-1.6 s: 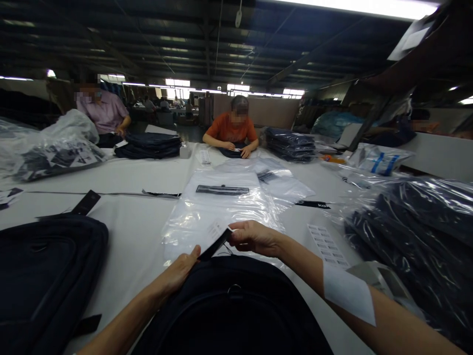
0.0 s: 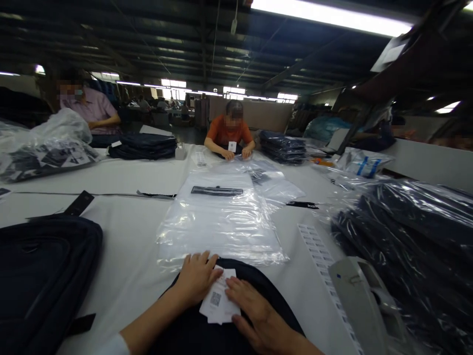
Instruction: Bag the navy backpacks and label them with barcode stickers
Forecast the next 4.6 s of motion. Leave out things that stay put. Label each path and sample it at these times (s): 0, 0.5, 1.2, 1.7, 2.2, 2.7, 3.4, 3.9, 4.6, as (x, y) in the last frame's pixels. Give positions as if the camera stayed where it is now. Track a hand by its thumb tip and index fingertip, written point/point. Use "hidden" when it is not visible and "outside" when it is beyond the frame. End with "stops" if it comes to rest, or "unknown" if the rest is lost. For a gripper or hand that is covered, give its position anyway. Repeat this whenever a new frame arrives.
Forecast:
navy backpack: (223, 318) (226, 327) (220, 310) (217, 300) (220, 295) (225, 298) (230, 266) stops
bunch of black and white hang tags: (220, 297) (223, 281) (223, 281) (219, 244) (220, 240) (224, 276) (222, 265) (227, 270) (227, 270)
left hand: (220, 266)/(220, 253) (199, 260)/(194, 273) (192, 251)/(188, 271) (202, 243)/(200, 254) (208, 224)/(212, 240) (227, 292)/(237, 271) (222, 247)/(213, 230) unknown
right hand: (240, 310)/(229, 285) (265, 276)/(271, 293) (254, 257)/(251, 269) (226, 237)/(228, 234) (219, 235)/(220, 234) (248, 279)/(234, 275) (233, 233)/(233, 238) (232, 226)/(230, 227) (230, 226)/(240, 231)

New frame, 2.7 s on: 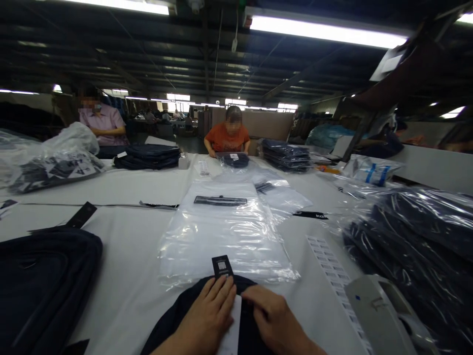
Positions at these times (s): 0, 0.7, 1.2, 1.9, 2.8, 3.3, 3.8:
navy backpack: (229, 323) (234, 287) (234, 287) (234, 287) (234, 287) (234, 287) (229, 302)
bunch of black and white hang tags: (227, 296) (225, 283) (230, 290) stops
clear plastic bag: (224, 227) (224, 228) (225, 229) (226, 225) (223, 231) (224, 235) (229, 249)
left hand: (230, 316)/(241, 291) (225, 263)/(215, 242) unknown
right hand: (254, 301)/(238, 295) (237, 246)/(236, 252) (235, 238)/(233, 239) (233, 239)/(244, 244) (280, 253)/(282, 250) (272, 269)/(276, 276) (278, 289)/(293, 315)

